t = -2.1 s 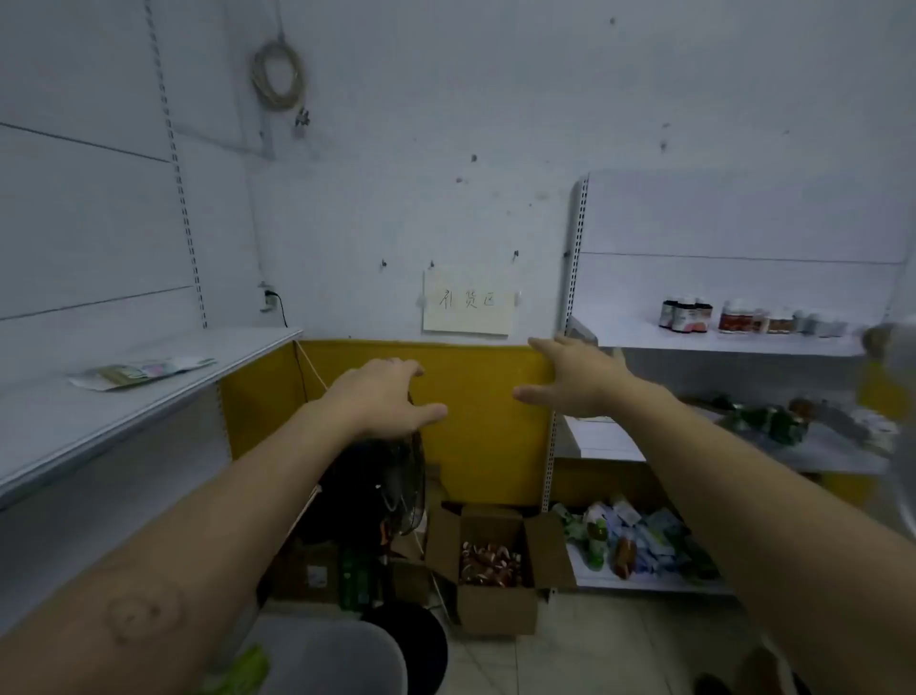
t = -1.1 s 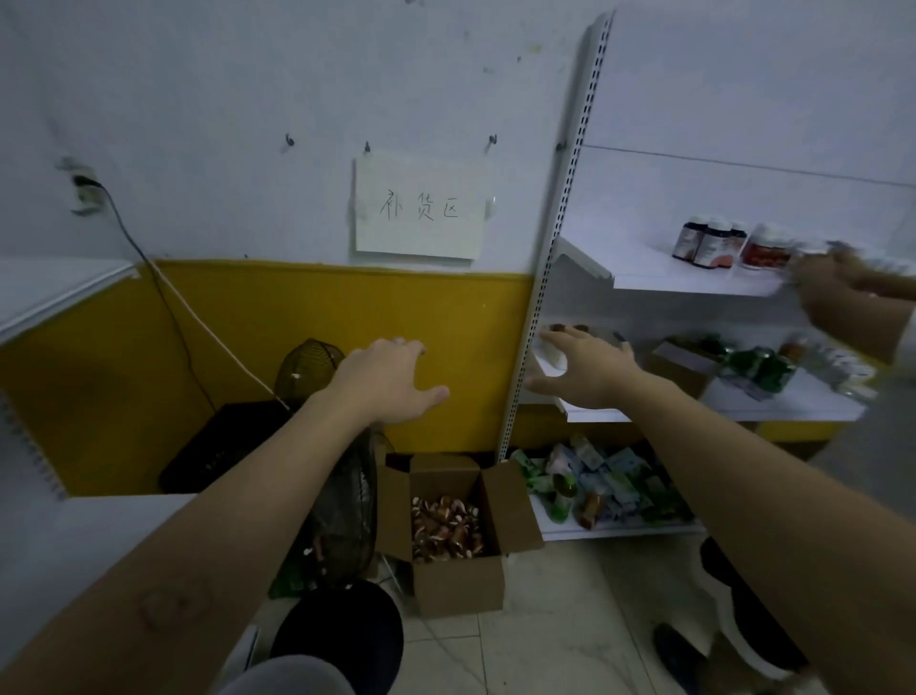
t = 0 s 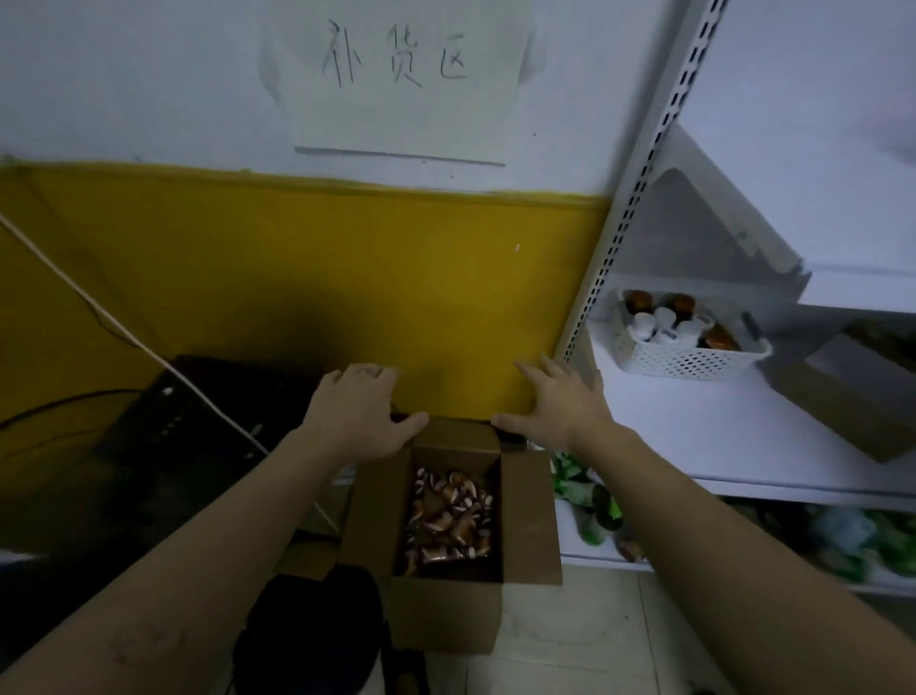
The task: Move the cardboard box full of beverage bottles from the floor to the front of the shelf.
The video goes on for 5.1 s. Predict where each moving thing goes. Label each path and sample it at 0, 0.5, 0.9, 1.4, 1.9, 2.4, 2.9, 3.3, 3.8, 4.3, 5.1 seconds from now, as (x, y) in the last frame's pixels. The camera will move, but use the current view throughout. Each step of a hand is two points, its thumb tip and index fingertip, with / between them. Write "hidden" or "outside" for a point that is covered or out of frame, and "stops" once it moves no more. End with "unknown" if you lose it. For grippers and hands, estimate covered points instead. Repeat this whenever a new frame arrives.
open cardboard box: (451, 527) (451, 527) (451, 527) (451, 527) (452, 520) (451, 524) (457, 521) (454, 519) (462, 470) (458, 413) (428, 325)
brown Nescafe bottle: hidden hidden hidden (444, 539) (444, 539) (444, 539) (444, 539) (446, 539) (447, 499) (445, 455) hidden
brown Nescafe bottle: hidden hidden (483, 533) (483, 533) (483, 533) (483, 533) (483, 533) (486, 531) (500, 486) (511, 428) (554, 349)
brown Nescafe bottle: hidden hidden (448, 517) (448, 517) (448, 517) (448, 517) (448, 517) (447, 515) (448, 472) (447, 409) (379, 360)
brown Nescafe bottle: hidden hidden (466, 518) (466, 518) (466, 518) (466, 518) (466, 518) (466, 517) (473, 473) (476, 414) (464, 352)
brown Nescafe bottle: hidden hidden hidden hidden hidden (413, 520) (413, 520) (418, 520) (404, 479) (384, 451) hidden
brown Nescafe bottle: hidden hidden (468, 484) (468, 484) (468, 484) (468, 484) (468, 484) (468, 481) (473, 431) (475, 364) (419, 245)
left hand: (428, 410)/(398, 361) (427, 420)/(410, 420) (453, 487)/(444, 482) (448, 505)/(440, 497) (447, 509)/(441, 506) (379, 508)/(356, 494) (405, 498)/(395, 514) (397, 489)/(392, 493) (394, 408)/(385, 419) (361, 339)/(353, 352) outside
right hand: (489, 413)/(516, 351) (480, 453)/(508, 436) (507, 502)/(536, 494) (529, 515)/(571, 516) (493, 507)/(502, 515) (477, 516)/(489, 517) (488, 506)/(499, 516) (508, 493)/(515, 504) (527, 416)/(540, 424) (549, 335)/(561, 342) outside

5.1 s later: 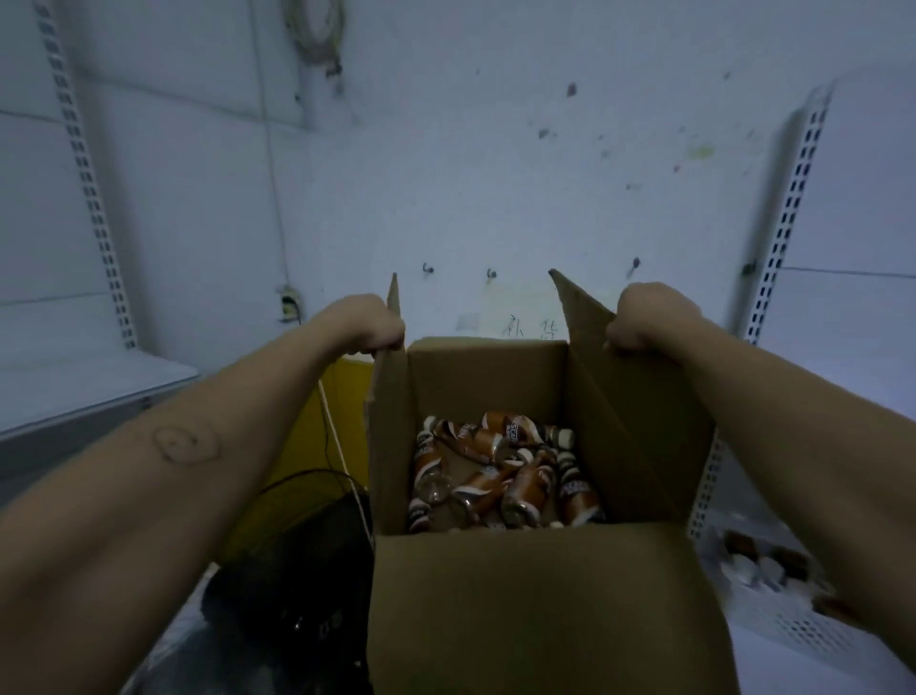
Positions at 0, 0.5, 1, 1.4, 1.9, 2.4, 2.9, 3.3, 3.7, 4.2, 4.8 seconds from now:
open cardboard box: (515, 473) (333, 365) outside hidden hidden hidden hidden hidden hidden hidden hidden
brown Nescafe bottle: (575, 494) (398, 375) outside outside hidden hidden hidden hidden hidden hidden hidden
brown Nescafe bottle: (484, 487) (301, 381) outside hidden hidden hidden hidden hidden hidden hidden hidden
brown Nescafe bottle: (530, 490) (348, 377) outside hidden hidden hidden hidden hidden hidden hidden hidden
brown Nescafe bottle: (522, 431) (346, 312) outside hidden hidden hidden hidden hidden hidden hidden hidden
left hand: (396, 343)/(379, 352) (93, 154)/(48, 160) unknown
right hand: (609, 337)/(629, 331) (438, 179)/(459, 166) (46, 221)/(113, 191) outside unknown

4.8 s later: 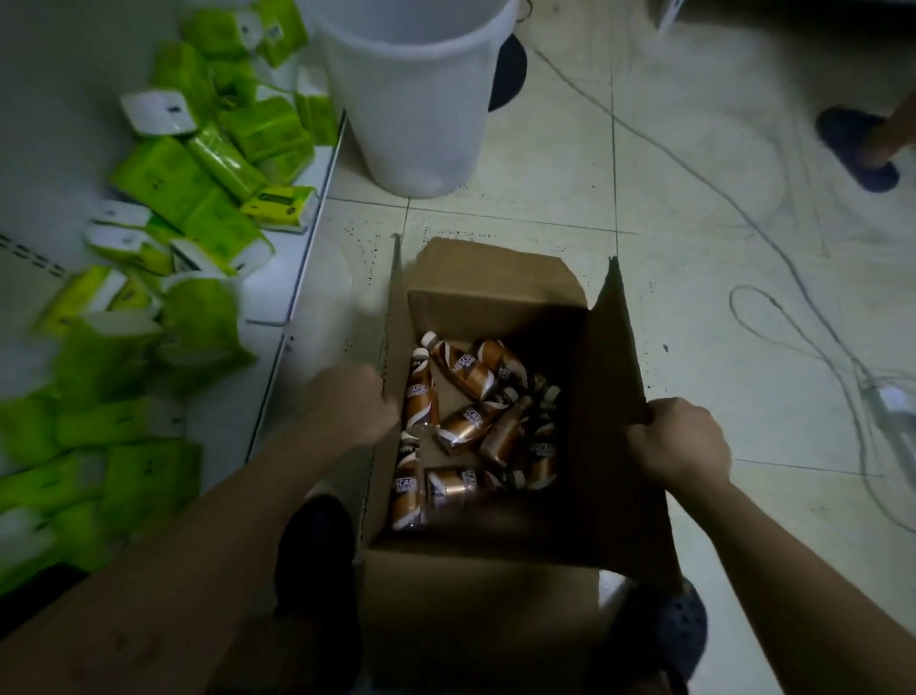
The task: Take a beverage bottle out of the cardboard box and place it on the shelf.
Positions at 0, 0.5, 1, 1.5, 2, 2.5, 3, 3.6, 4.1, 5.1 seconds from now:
open cardboard box: (484, 437) (462, 473) (465, 454) stops
brown Nescafe bottle: (467, 484) (447, 500) (447, 500) (447, 500) (447, 500) (456, 509) (459, 511) (435, 425) hidden hidden
brown Nescafe bottle: (540, 454) (523, 467) (523, 467) (523, 467) (526, 470) (526, 468) (518, 463) (530, 427) hidden hidden
brown Nescafe bottle: (472, 421) (458, 439) stops
brown Nescafe bottle: (505, 433) (491, 450) stops
brown Nescafe bottle: (408, 484) (389, 493) stops
brown Nescafe bottle: (511, 368) (504, 388) stops
left hand: (385, 394)/(367, 413) (339, 418)/(301, 421) (399, 482)/(385, 454) (423, 500)/(398, 478) (417, 480)/(415, 445) (458, 510)/(455, 486) (456, 528)/(459, 500) (458, 470)/(435, 413) unknown
right hand: (638, 433)/(637, 440) (618, 479)/(628, 483) (526, 491)/(549, 433) (486, 491)/(527, 460) (516, 474)/(530, 450) (514, 463)/(536, 430) (503, 477)/(530, 451) (498, 465)/(550, 407) unknown

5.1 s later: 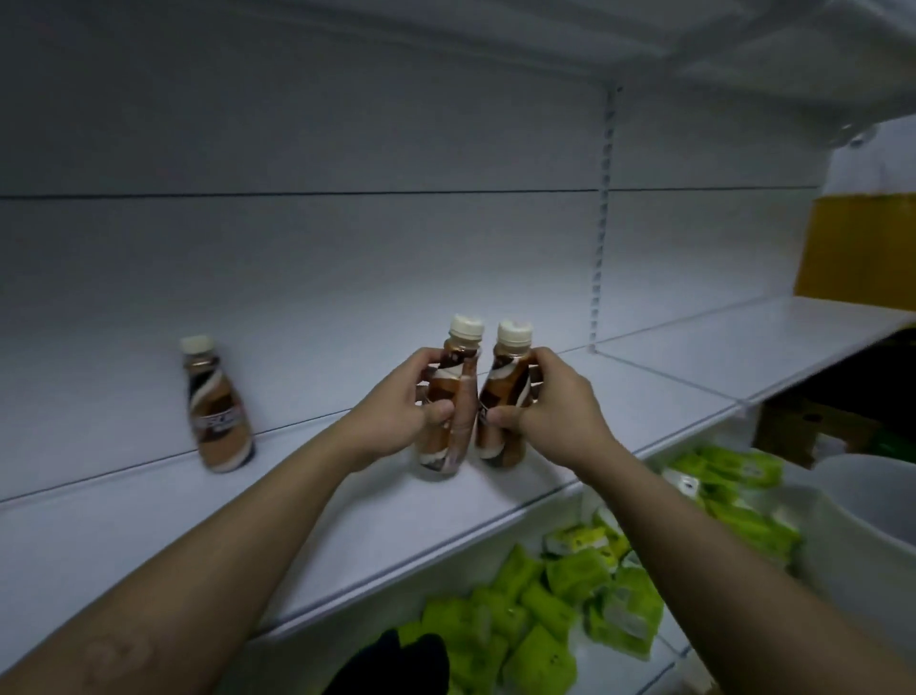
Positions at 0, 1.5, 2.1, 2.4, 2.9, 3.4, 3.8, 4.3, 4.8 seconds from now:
brown Nescafe bottle: (449, 400) (268, 400) (260, 384) stops
brown Nescafe bottle: (505, 397) (298, 377) (289, 377) stops
left hand: (448, 406)/(458, 361) (274, 368)/(268, 316) (360, 379)/(366, 318) (606, 501)/(609, 425) outside outside outside outside outside
right hand: (489, 415)/(511, 373) (308, 422)/(319, 382) (356, 382)/(395, 307) (588, 488)/(633, 405) outside outside outside outside outside

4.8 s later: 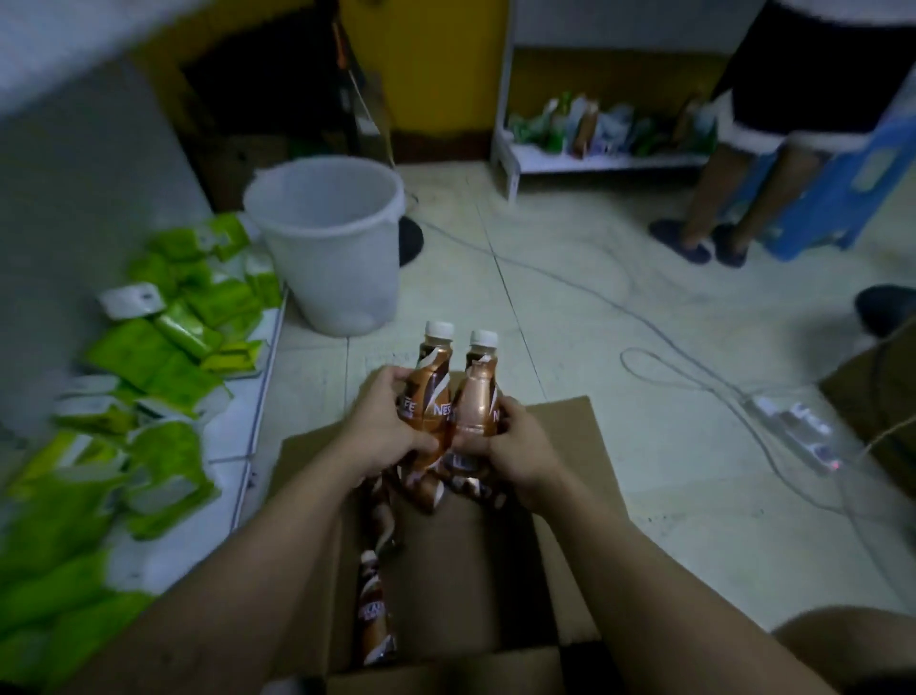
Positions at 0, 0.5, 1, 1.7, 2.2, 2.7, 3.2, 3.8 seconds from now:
brown Nescafe bottle: (428, 390) outside hidden hidden hidden hidden hidden hidden
brown Nescafe bottle: (477, 401) outside hidden hidden hidden hidden hidden hidden
left hand: (444, 452)/(417, 379) outside unknown
right hand: (454, 450)/(474, 408) (23, 200)/outside unknown

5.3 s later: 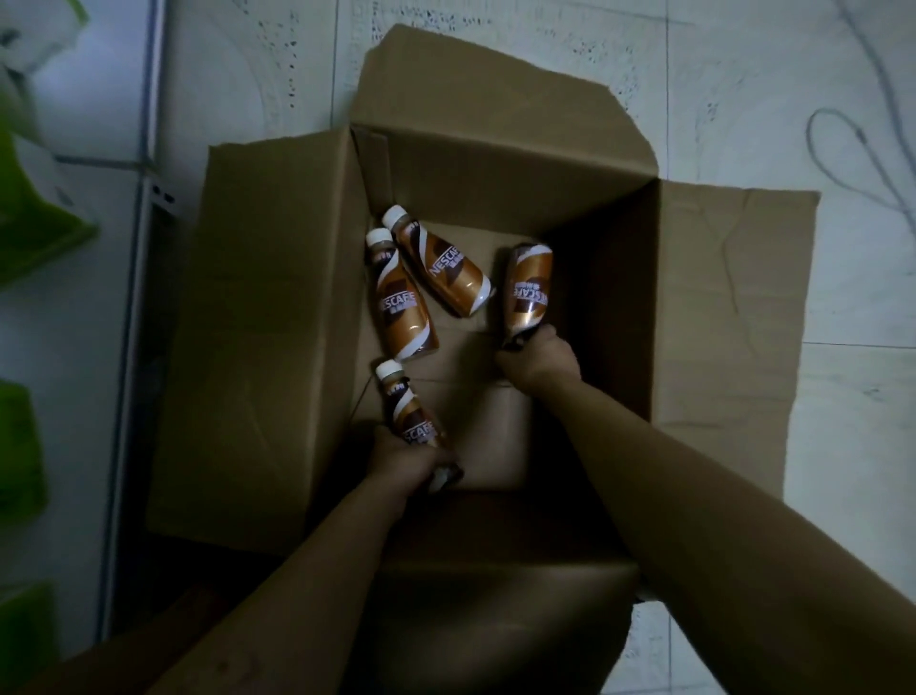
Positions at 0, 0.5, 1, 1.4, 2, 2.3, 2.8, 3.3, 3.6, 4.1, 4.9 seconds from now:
brown Nescafe bottle: (414, 424) (454, 409) (452, 382) (426, 407) (487, 373) hidden hidden hidden hidden hidden hidden
brown Nescafe bottle: (525, 298) (524, 428) (504, 420) (493, 429) (547, 383) outside hidden hidden hidden hidden hidden
left hand: (475, 448)/(419, 426) (472, 477)/(429, 395) (472, 438)/(428, 369) (442, 459)/(421, 408) (505, 437)/(491, 377) (678, 463)/(615, 245) unknown
right hand: (502, 357)/(537, 331) (544, 373)/(548, 389) (482, 404)/(549, 366) (466, 462)/(522, 407) (521, 433)/(533, 379) (718, 455)/(733, 236) unknown

